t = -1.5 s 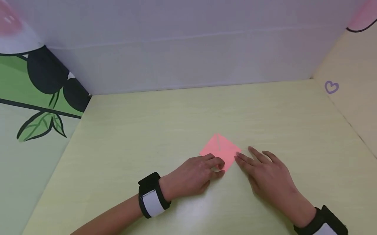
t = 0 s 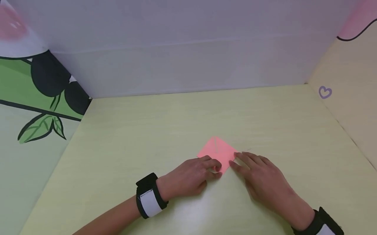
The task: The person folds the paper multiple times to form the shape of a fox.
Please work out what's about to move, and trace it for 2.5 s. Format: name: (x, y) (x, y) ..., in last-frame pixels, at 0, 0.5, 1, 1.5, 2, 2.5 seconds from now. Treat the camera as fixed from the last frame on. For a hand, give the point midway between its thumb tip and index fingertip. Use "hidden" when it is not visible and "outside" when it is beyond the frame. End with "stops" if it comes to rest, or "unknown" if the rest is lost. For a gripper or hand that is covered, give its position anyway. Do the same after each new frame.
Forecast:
left hand: (206, 175) (206, 176) (206, 174) (194, 166) (188, 159) (185, 159)
right hand: (232, 169) (225, 179) stops

